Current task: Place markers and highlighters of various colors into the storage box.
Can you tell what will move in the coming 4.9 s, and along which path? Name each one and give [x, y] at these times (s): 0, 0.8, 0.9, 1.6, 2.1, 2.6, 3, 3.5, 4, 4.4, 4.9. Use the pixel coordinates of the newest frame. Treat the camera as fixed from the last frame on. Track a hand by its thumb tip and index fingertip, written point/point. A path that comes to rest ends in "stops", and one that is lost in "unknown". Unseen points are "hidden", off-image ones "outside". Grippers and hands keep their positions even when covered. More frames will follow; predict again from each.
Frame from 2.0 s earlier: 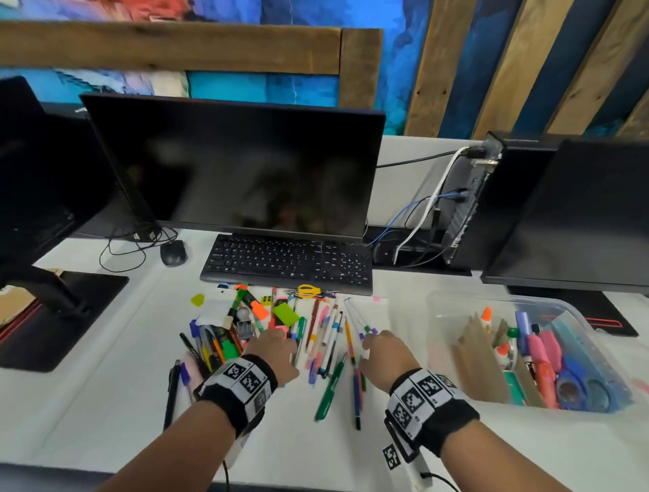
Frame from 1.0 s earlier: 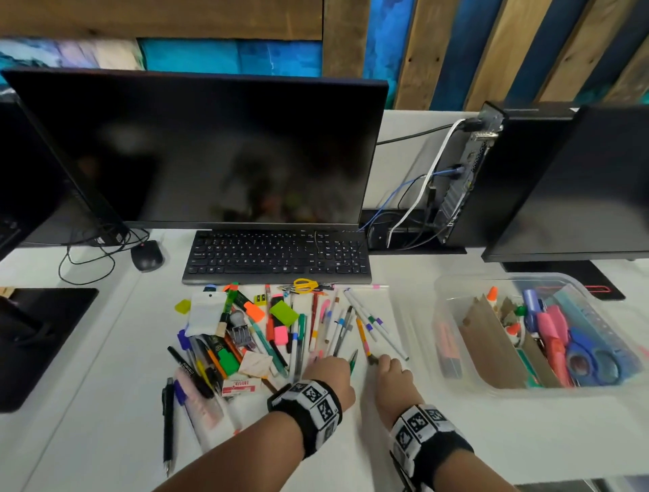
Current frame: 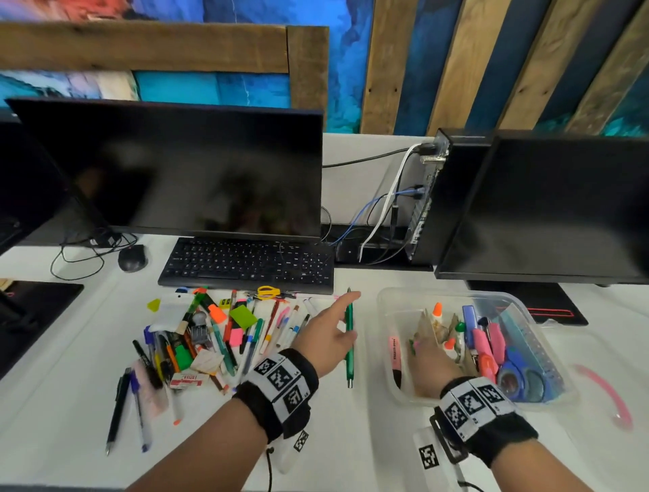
green pen: [350, 339] [392, 349] [393, 354] [422, 370] stops
blue and red pencils: [378, 342] [420, 367] stops
lime green sticky note pad: [243, 317] [243, 317] [243, 317] [243, 317] [243, 317] [243, 317] [240, 315] [240, 316] [217, 347] [209, 358] [204, 357]
flat white packet: [170, 312] [170, 312] [170, 312] [170, 312] [170, 312] [170, 312] [172, 305] [178, 302] [182, 300] [175, 316] [179, 315]
left hand: [353, 331]/[363, 294] [405, 340]/[412, 323] [401, 347]/[410, 337] [372, 341]/[372, 330] [263, 331]/[263, 326] [173, 322]/[165, 315] [178, 320]/[159, 311] [174, 321]/[160, 301] [172, 316]/[167, 309] [165, 331]/[160, 323] [169, 330]/[162, 321]
right hand: [415, 359]/[419, 330] [440, 362]/[428, 352] [442, 362]/[428, 345] [431, 358]/[428, 337] [325, 328]/[322, 313] [246, 342]/[252, 328] [235, 325]/[250, 309] [236, 326]/[250, 312] [219, 354]/[224, 348] [204, 370]/[217, 346] [211, 357]/[212, 352]

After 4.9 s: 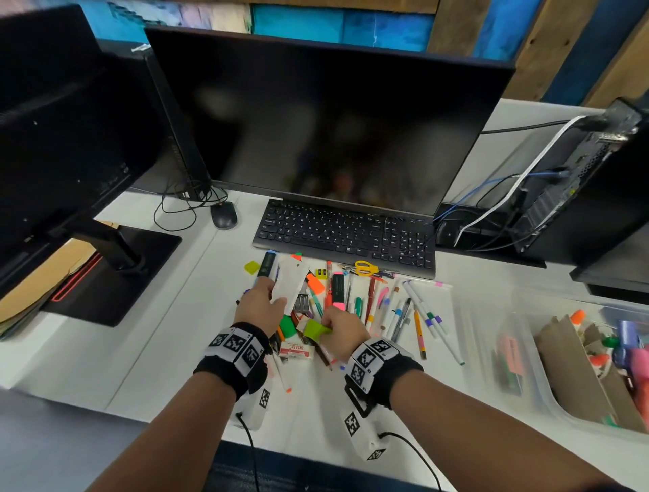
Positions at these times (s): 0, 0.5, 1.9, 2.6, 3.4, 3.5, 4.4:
lime green sticky note pad: [315, 330] [389, 311] [619, 401] [612, 413] stops
flat white packet: [290, 283] [349, 278] [567, 337] [604, 353] outside [648, 399] outside
left hand: [282, 298]/[272, 287] [340, 295]/[334, 275] [572, 355]/[571, 321] [595, 368]/[609, 355] [591, 377]/[581, 358] [585, 374]/[574, 355] [576, 360]/[572, 334]
right hand: [321, 331]/[322, 326] [393, 319]/[400, 314] outside/[600, 375] [643, 352]/[629, 324] outside outside outside

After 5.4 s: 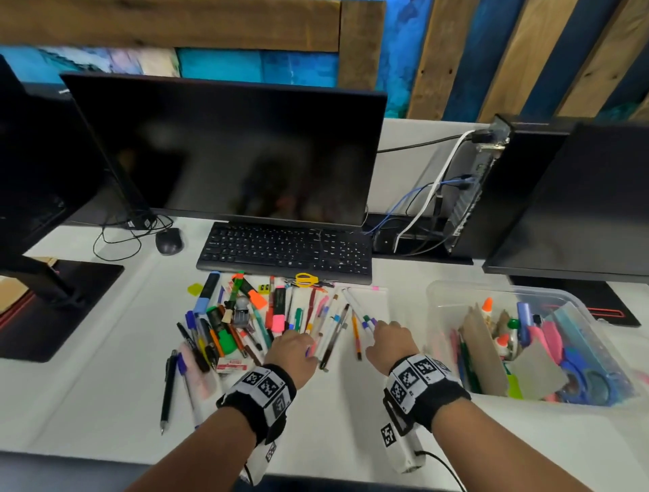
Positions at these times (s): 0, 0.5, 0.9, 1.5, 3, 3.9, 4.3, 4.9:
white markers with green and purple bands: [359, 311] [362, 313] [364, 310] [363, 303] [442, 351] [459, 362] hidden hidden
white pen: hidden [321, 321] [313, 321] [309, 304] [417, 349] [464, 332] [460, 358] [456, 359]
pink pen: [320, 313] [320, 313] hidden hidden [422, 318] [478, 352] [473, 355] [466, 359]
left hand: [313, 353]/[310, 345] [310, 337]/[301, 335] [317, 339]/[302, 343] [310, 332]/[296, 338] [421, 338]/[409, 351] [466, 319]/[455, 337] [456, 324]/[460, 281] [454, 344]/[452, 348]
right hand: [371, 344]/[378, 329] [390, 349]/[386, 335] [387, 338]/[389, 324] [378, 324]/[379, 326] [460, 363]/[459, 360] [486, 344]/[491, 360] [479, 358]/[468, 355] [496, 354]/[486, 332]

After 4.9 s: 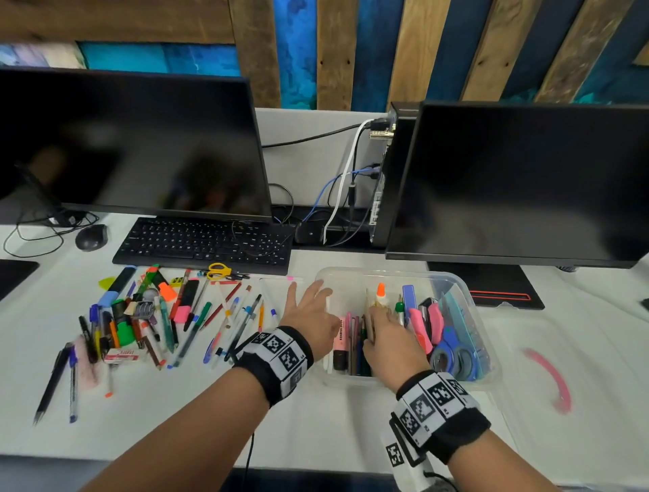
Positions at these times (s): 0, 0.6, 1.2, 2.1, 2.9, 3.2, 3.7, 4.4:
orange pencil: [261, 317] [261, 317] [261, 317] [262, 316] [263, 274] [315, 269] [335, 325] hidden
clear pen with blue cap: [221, 330] [221, 330] [221, 330] [217, 305] [233, 290] [252, 277] [272, 295] [338, 330]
left hand: [332, 327]/[336, 332] [321, 309]/[322, 294] [222, 329]/[225, 323] [210, 328]/[210, 322] [227, 307]/[227, 319] [245, 301]/[254, 307] [282, 308]/[303, 268] [336, 321]/[348, 311]
right hand: [370, 335]/[366, 314] [360, 332]/[363, 311] [257, 315]/[262, 304] [260, 340]/[267, 326] [264, 295]/[268, 298] [316, 289]/[319, 291] [344, 340]/[361, 319] [362, 340]/[360, 319]

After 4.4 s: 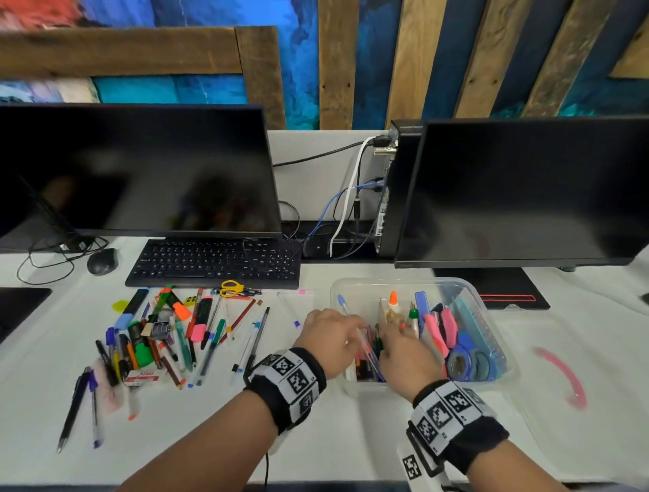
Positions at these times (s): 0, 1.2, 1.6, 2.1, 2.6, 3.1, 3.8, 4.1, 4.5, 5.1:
black and clear pen: [258, 340] [258, 340] [258, 340] [258, 340] [250, 339] [262, 324] [270, 301] [302, 281] [352, 323] hidden
white pen with purple band: [290, 312] [290, 312] [290, 312] [289, 310] [270, 322] [274, 323] [287, 298] [319, 279] [359, 319] hidden
white markers with light blue band: [244, 350] [244, 350] [244, 350] [244, 350] [243, 330] [233, 319] [240, 287] [269, 286] [302, 286] [327, 301]
left hand: [356, 330]/[366, 320] [262, 330]/[265, 322] [228, 343]/[234, 333] [239, 349]/[233, 344] [237, 357]/[230, 352] [224, 335]/[224, 342] [232, 303]/[233, 326] [260, 303]/[268, 312] [298, 309]/[303, 273] [331, 306]/[347, 296]
right hand: [382, 348]/[378, 327] [311, 313]/[313, 297] [278, 340]/[283, 327] [298, 340]/[297, 329] [257, 342]/[274, 342] [279, 344]/[286, 330] [283, 320]/[284, 320] [311, 299]/[314, 299] [365, 344]/[368, 313] [373, 346]/[366, 344]

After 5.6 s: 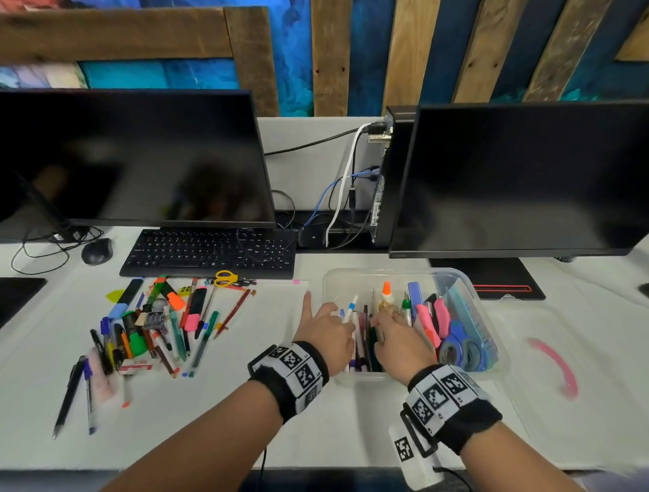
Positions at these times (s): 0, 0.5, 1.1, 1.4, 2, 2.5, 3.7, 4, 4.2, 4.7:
white markers with light blue band: [350, 311] [350, 338] [345, 333] [343, 331] [343, 331] [343, 331] [343, 331] hidden hidden hidden
green marker and blue-banded white marker: [203, 343] [203, 343] [203, 343] [203, 343] [203, 326] [198, 313] [226, 276] [257, 270] [276, 271] [302, 285]
dark red pencil and white pen: [233, 311] [233, 311] [233, 311] [233, 311] [233, 311] [244, 313] [265, 269] [304, 255] [343, 276] [363, 317]
left hand: [349, 334]/[348, 326] [350, 331]/[348, 328] [275, 328]/[279, 323] [219, 346]/[221, 340] [202, 352]/[193, 352] [203, 338]/[195, 349] [227, 294]/[227, 300] [243, 282]/[251, 297] [271, 281]/[274, 295] [302, 309]/[301, 266]
right hand: [382, 341]/[368, 320] [384, 341]/[370, 316] [319, 325]/[312, 311] [262, 329]/[257, 313] [231, 337]/[232, 315] [238, 320]/[247, 308] [262, 295]/[268, 281] [307, 288]/[304, 245] [345, 310]/[339, 276] [352, 353]/[353, 337]

